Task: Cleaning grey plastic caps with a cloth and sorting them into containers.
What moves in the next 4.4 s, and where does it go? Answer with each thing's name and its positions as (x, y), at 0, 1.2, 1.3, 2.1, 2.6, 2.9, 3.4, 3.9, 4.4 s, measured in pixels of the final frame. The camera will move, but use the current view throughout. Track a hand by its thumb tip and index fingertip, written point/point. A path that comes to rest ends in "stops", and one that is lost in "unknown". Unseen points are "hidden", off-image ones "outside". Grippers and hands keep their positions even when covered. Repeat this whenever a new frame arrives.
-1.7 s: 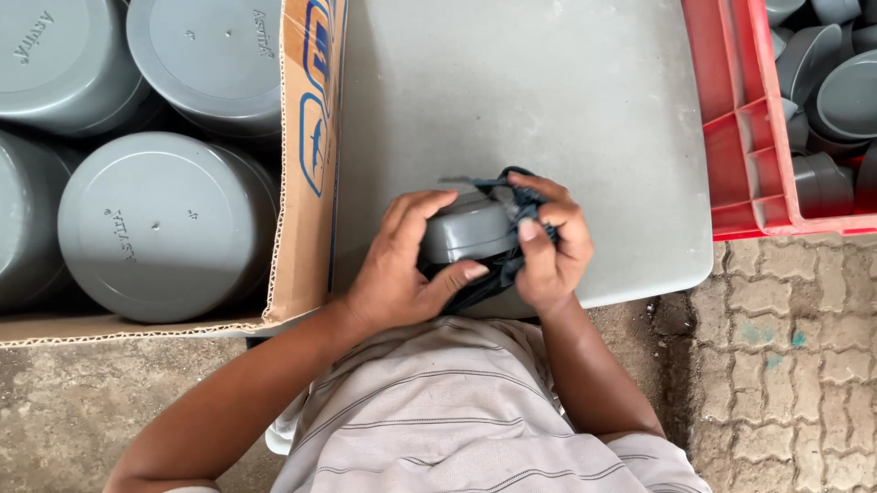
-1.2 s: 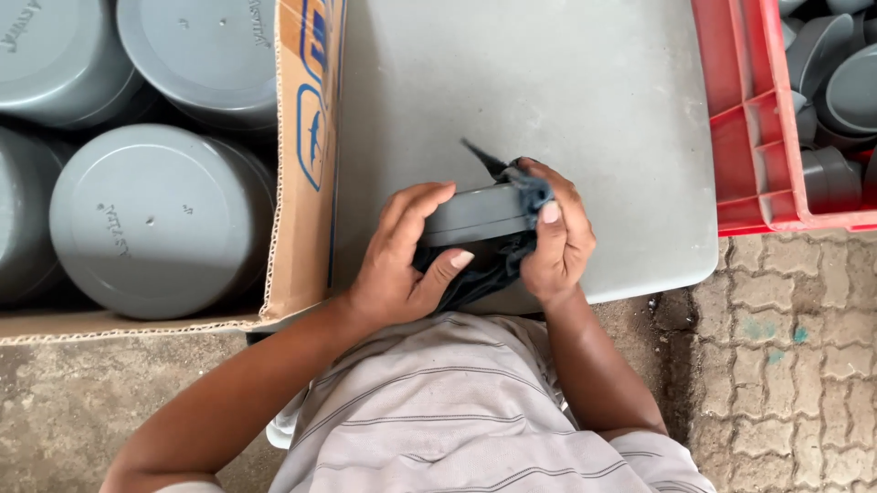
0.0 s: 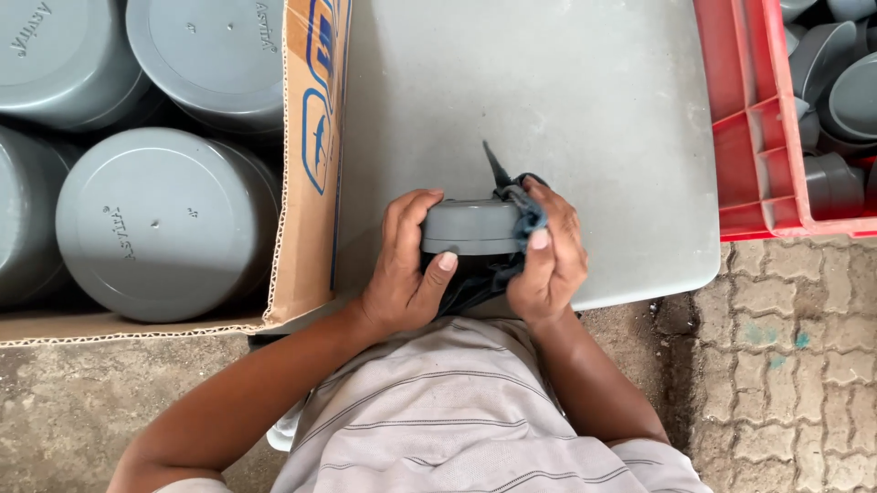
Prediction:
small grey plastic cap: (471, 227) (463, 241) (457, 240) (460, 217) (458, 221) (452, 230) (456, 246) (457, 232) (459, 236)
dark blue cloth: (500, 264) (490, 243) (482, 243) (497, 262) (491, 265) (485, 253) (486, 246) (513, 254) (487, 256)
left hand: (449, 251)/(440, 194) (480, 275)/(469, 205) (474, 264)/(460, 193) (433, 222)/(430, 180) (452, 231)/(430, 177) (458, 243)/(438, 192) (465, 247)/(457, 215) (439, 222)/(434, 207) (449, 229)/(450, 198)
right hand: (549, 239)/(529, 193) (501, 250)/(494, 212) (494, 245)/(484, 207) (535, 215)/(517, 185) (527, 218)/(517, 188) (503, 234)/(502, 196) (504, 243)/(496, 213) (546, 225)/(538, 217) (512, 230)/(493, 191)

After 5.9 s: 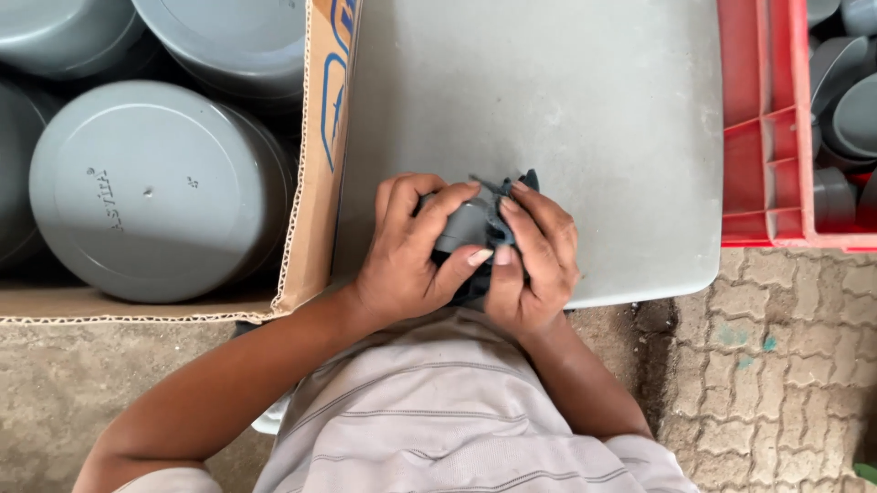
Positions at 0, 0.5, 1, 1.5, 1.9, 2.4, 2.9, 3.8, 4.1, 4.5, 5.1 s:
small grey plastic cap: (466, 227) (474, 235) (486, 234) (487, 233) (498, 207) (474, 212) (471, 238) (485, 253) (477, 233) (471, 226) (470, 227)
dark blue cloth: (497, 236) (497, 269) (502, 270) (506, 264) (516, 252) (500, 275) (493, 294) (451, 303) (487, 296) stops
left hand: (483, 252)/(476, 183) (457, 230)/(464, 196) (458, 228)/(466, 202) (483, 246)/(490, 194) (481, 232)/(495, 181) (480, 217)/(426, 137) (444, 181)/(451, 172) (457, 205)/(445, 175) (432, 193)/(453, 162) (445, 195)/(451, 161) (449, 195)/(454, 171)
right hand: (507, 246)/(501, 203) (532, 241)/(522, 198) (555, 223)/(533, 185) (535, 238)/(520, 190) (564, 199)/(554, 168) (517, 198)/(524, 166) (495, 202)/(487, 184) (511, 205)/(500, 200) (522, 205)/(513, 197) (498, 185)/(492, 178) (503, 187)/(501, 173)

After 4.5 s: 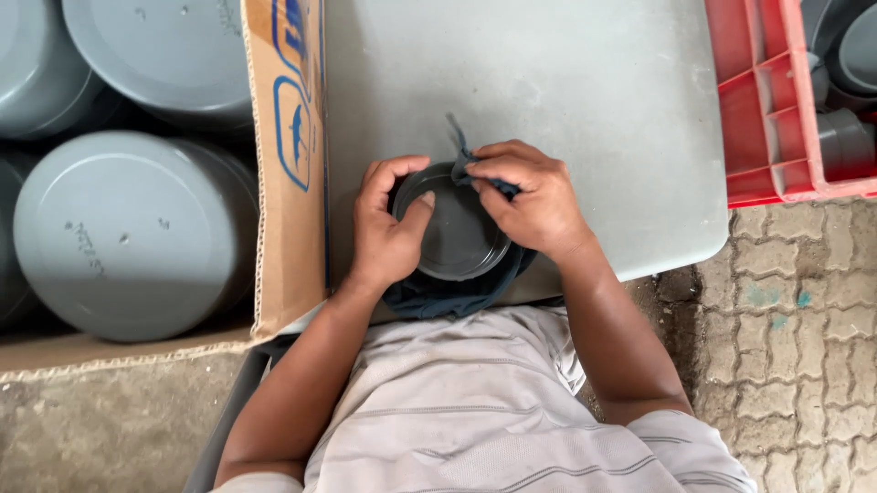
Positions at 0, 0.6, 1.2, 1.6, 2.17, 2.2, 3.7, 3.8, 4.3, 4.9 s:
small grey plastic cap: (455, 223) (453, 225) (453, 223) (453, 219) (471, 114) (468, 116) (480, 102) (480, 107) (484, 104) (486, 101)
dark blue cloth: (480, 288) (474, 291) (471, 290) (471, 287) (480, 217) (478, 213) (488, 184) stops
left hand: (425, 196)/(425, 161) (427, 195)/(429, 171) (428, 194)/(429, 171) (430, 191)/(428, 157) (453, 71)/(440, 45) (454, 68)/(438, 43) (448, 48)/(449, 36) (446, 52)/(450, 41) (446, 50)/(449, 41) (440, 47)/(446, 38)
right hand: (477, 179)/(469, 172) (482, 180)/(477, 167) (480, 178)/(477, 165) (481, 178)/(476, 164) (485, 65)/(477, 56) (484, 64)/(476, 57) (496, 57)/(487, 43) (497, 61)/(488, 47) (497, 59)/(492, 47) (495, 50)/(489, 37)

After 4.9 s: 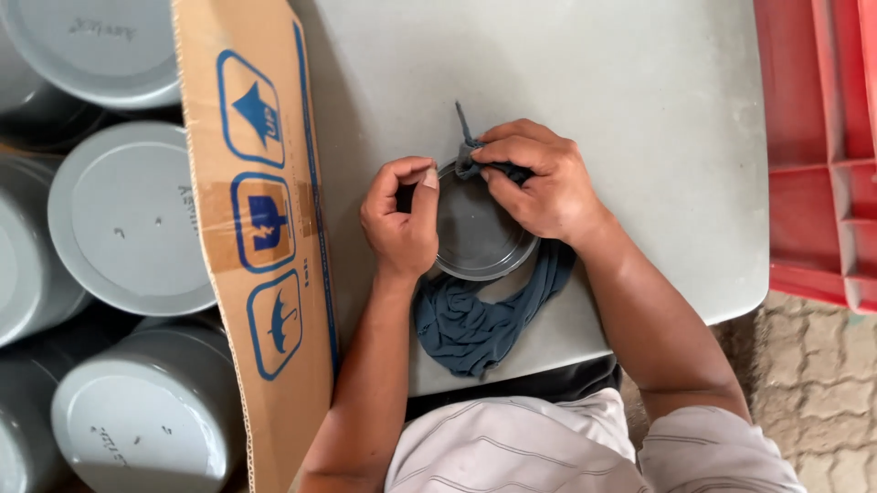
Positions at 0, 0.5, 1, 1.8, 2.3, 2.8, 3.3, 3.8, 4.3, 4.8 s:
small grey plastic cap: (478, 223) (477, 230) (480, 223) (455, 218) (457, 223) (454, 250) (461, 240) (459, 240) (472, 242) (465, 217)
left hand: (425, 172)/(431, 161) (428, 181)/(431, 170) (439, 170)/(441, 145) (404, 181)/(426, 152) (411, 185)/(432, 160) (437, 193)/(426, 161) (437, 188)/(451, 170) (437, 185)/(449, 167) (432, 204)/(425, 186) (412, 198)/(439, 172)
right hand: (486, 165)/(477, 158) (486, 176)/(478, 166) (494, 175)/(483, 163) (513, 193)/(515, 178) (504, 191)/(507, 197) (466, 241)/(463, 202) (456, 250)/(472, 218) (467, 227)/(453, 205) (482, 205)/(474, 200) (504, 199)/(523, 168)

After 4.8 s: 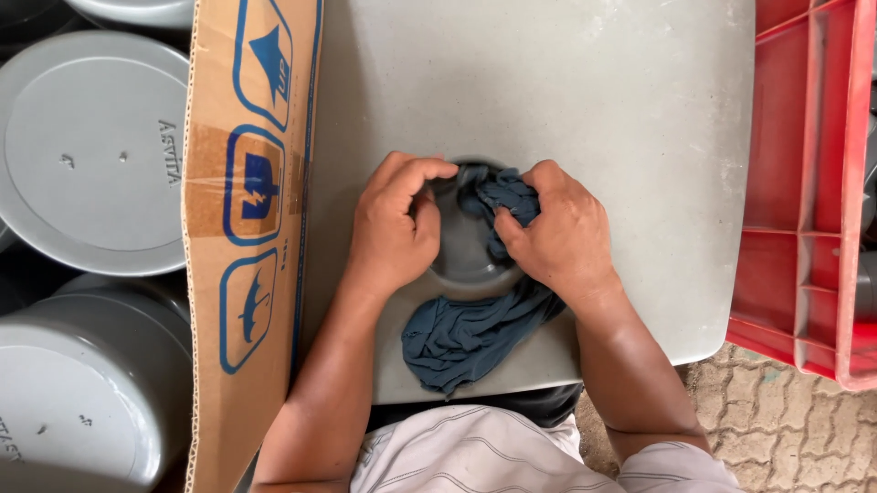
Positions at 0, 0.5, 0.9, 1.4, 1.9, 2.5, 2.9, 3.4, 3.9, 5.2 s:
small grey plastic cap: (471, 223) (470, 219) (476, 238) (472, 262) (479, 262) (477, 255) (482, 269) (485, 266) (482, 266) (485, 247)
dark blue cloth: (482, 319) (491, 322) (490, 325) (489, 334) (489, 335) (492, 333) (493, 342) (494, 340) (494, 339) (500, 330)
left hand: (418, 193)/(453, 170) (422, 187)/(455, 163) (435, 191)/(459, 162) (452, 204)/(474, 180) (454, 211)/(471, 187) (447, 207)/(471, 179) (455, 220)/(475, 183) (455, 221)/(478, 184) (451, 218)/(473, 179) (448, 196)/(461, 175)
right hand: (506, 211)/(531, 184) (506, 203)/(525, 182) (499, 211)/(514, 182) (478, 231)/(486, 186) (480, 223)/(491, 193) (489, 220)/(504, 197) (483, 232)/(489, 206) (491, 226)/(499, 202) (489, 228)/(497, 199) (490, 212)/(504, 180)

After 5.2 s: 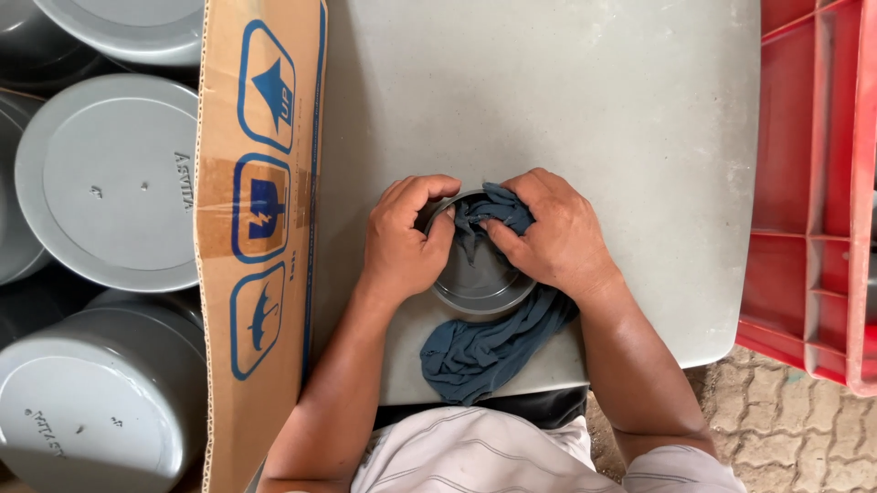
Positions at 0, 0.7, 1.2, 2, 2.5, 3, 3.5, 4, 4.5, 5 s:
small grey plastic cap: (482, 256) (477, 253) (477, 234) (469, 221) (466, 223) (475, 219) (480, 216) (484, 218) (480, 233) (488, 217)
dark blue cloth: (500, 336) (496, 336) (496, 329) (501, 329) (472, 347) (476, 356) (482, 359) (481, 350) (488, 356) (561, 272)
left hand: (446, 208)/(457, 188) (440, 208)/(450, 193) (430, 200)/(458, 177) (419, 194)/(435, 174) (417, 184)/(424, 163) (428, 183)/(434, 170) (433, 188)/(450, 160) (438, 186)/(439, 172) (447, 193)/(447, 168) (430, 193)/(445, 189)
right hand: (489, 220)/(502, 190) (487, 215)/(497, 186) (495, 200)/(512, 174) (503, 210)/(514, 203) (443, 286)/(448, 233) (418, 300)/(490, 220) (427, 335)/(442, 248) (431, 287)/(472, 199) (436, 343)/(434, 255) (412, 312)/(476, 225)

